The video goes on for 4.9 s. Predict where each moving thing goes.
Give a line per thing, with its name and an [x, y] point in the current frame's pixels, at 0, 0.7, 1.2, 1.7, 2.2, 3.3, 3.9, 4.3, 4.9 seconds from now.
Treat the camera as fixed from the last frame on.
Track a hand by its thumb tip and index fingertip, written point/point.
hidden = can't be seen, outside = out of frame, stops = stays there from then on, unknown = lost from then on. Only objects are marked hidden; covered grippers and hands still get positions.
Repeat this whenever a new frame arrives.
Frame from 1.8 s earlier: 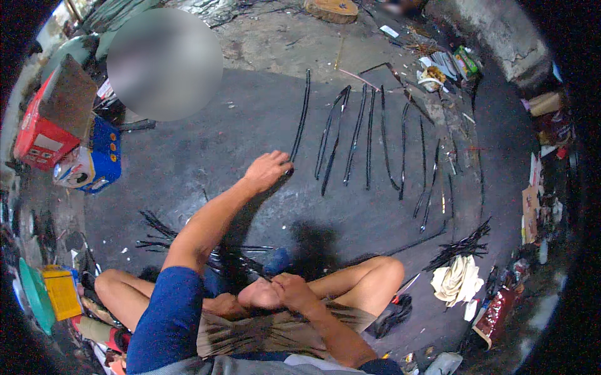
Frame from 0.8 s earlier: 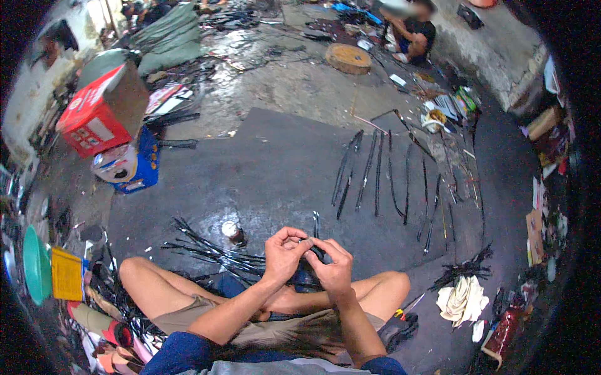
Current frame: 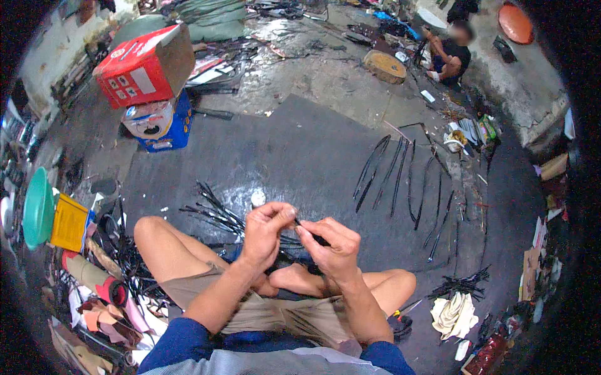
black plastic strip: [305, 236] [260, 216] [257, 256] [242, 244] hidden hidden hidden hidden hidden
black plastic strip: [374, 174] [374, 174] [374, 174] [374, 174] [377, 171] [317, 241] [300, 235] [269, 221] [253, 244]
left hand: [289, 209]/[291, 208] [203, 150]/[204, 153] [186, 193]/[184, 197] [189, 192]/[168, 195] [316, 232]/[321, 218] [304, 229]/[303, 225] [286, 218]/[288, 215] [225, 170]/[228, 171] [177, 185]/[177, 191]
right hand: [301, 232]/[303, 224] [315, 273]/[316, 265] [319, 289]/[321, 284] [349, 218]/[358, 215] [370, 208]/[377, 195] [307, 241]/[310, 228] [296, 233]/[295, 225] [290, 251]/[291, 243] [330, 283]/[333, 282]

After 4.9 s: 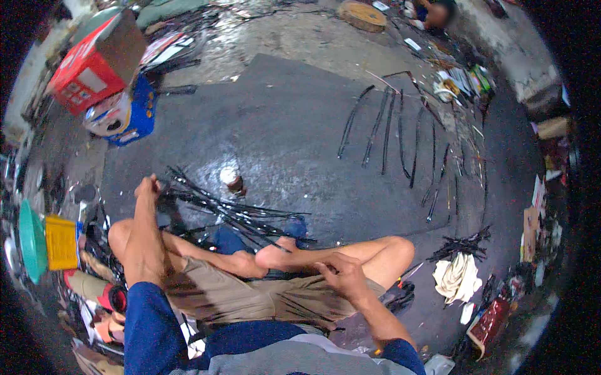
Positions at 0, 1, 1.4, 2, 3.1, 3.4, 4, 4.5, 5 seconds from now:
black plastic strip: [350, 120] [355, 125] [308, 213] [287, 220] [233, 212] [251, 232] [237, 219] hidden hidden
black plastic strip: [376, 127] [376, 127] [376, 127] [376, 127] [376, 127] [376, 127] [376, 127] [360, 139] [303, 225]
left hand: [152, 173]/[153, 179] [289, 215]/[289, 197] [296, 205]/[295, 194] [264, 207]/[265, 199] [154, 150]/[155, 153] [168, 171]/[166, 179] [175, 183]/[161, 165] [300, 244]/[300, 225] [292, 215]/[290, 208]
right hand: [319, 262]/[322, 259] [346, 159]/[351, 153] [295, 214]/[298, 206] [271, 219]/[273, 208] [294, 256]/[296, 248] [315, 266]/[316, 260] [360, 162]/[371, 163] [360, 167]/[363, 162] [289, 224]/[294, 217]

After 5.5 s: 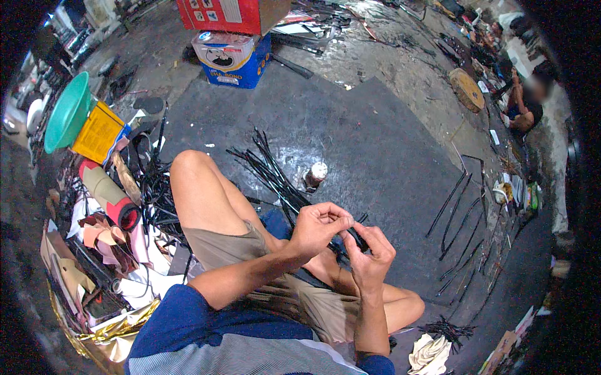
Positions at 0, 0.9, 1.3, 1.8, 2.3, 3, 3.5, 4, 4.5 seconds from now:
black plastic strip: [357, 237] [329, 207] [303, 193] [289, 224] [297, 206] hidden hidden hidden hidden
black plastic strip: [453, 212] [453, 212] [453, 212] [453, 212] [456, 211] [389, 234] [343, 224] [352, 235] [325, 206]
left hand: [348, 220]/[349, 217] [304, 151]/[305, 150] [249, 101]/[248, 104] [232, 133]/[228, 137] [262, 141]/[259, 124] [358, 222]/[355, 218] [335, 212]/[335, 206] [337, 214]/[339, 208] [294, 140]/[296, 141]
right hand: [348, 235]/[356, 224] [337, 242]/[346, 234] [342, 268]/[348, 262] [342, 290]/[343, 289] [429, 243]/[435, 245] [372, 236]/[361, 222] [334, 226]/[344, 208] [347, 228]/[353, 219] [347, 249]/[354, 243]

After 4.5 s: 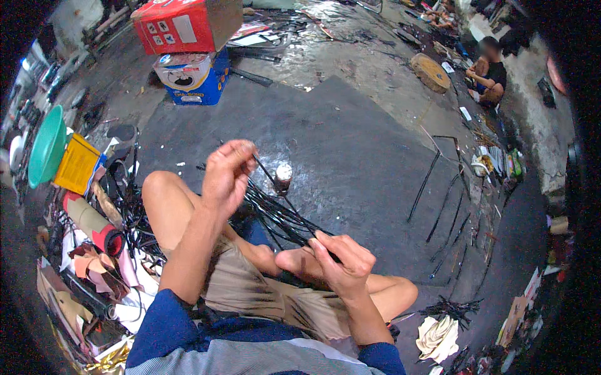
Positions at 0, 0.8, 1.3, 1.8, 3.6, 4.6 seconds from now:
black plastic strip: [290, 204] [265, 234] [274, 212] hidden hidden hidden
black plastic strip: [423, 187] [423, 187] [425, 182] [383, 198] [294, 202] [264, 213]
left hand: [248, 145]/[250, 145] [220, 163]/[218, 165] [232, 149]/[225, 136] [342, 225]/[343, 212] [256, 150]/[258, 150] [221, 159]/[215, 162]
right hand: [315, 242]/[320, 234] [356, 288]/[360, 284] [406, 215]/[414, 212] [352, 219]/[350, 211] [319, 243]/[323, 236] [414, 252]/[415, 256]

